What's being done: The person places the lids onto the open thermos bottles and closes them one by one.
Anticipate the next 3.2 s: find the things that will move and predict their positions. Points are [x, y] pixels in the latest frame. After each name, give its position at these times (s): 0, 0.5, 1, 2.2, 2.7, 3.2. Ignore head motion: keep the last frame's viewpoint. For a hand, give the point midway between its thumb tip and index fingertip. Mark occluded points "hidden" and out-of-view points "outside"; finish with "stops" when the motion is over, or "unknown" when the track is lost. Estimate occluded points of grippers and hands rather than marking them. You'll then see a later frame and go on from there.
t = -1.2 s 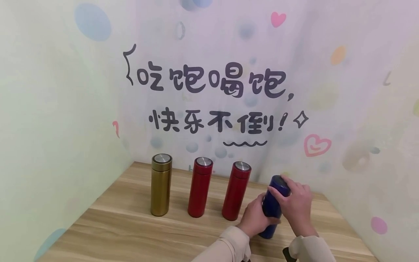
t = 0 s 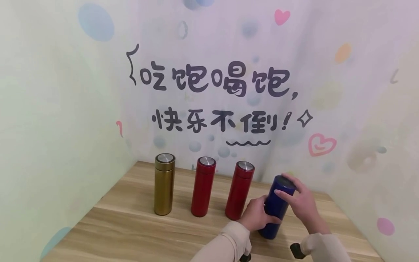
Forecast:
left hand: [276, 208] [277, 208] [277, 208] [277, 209] [275, 211] [267, 209]

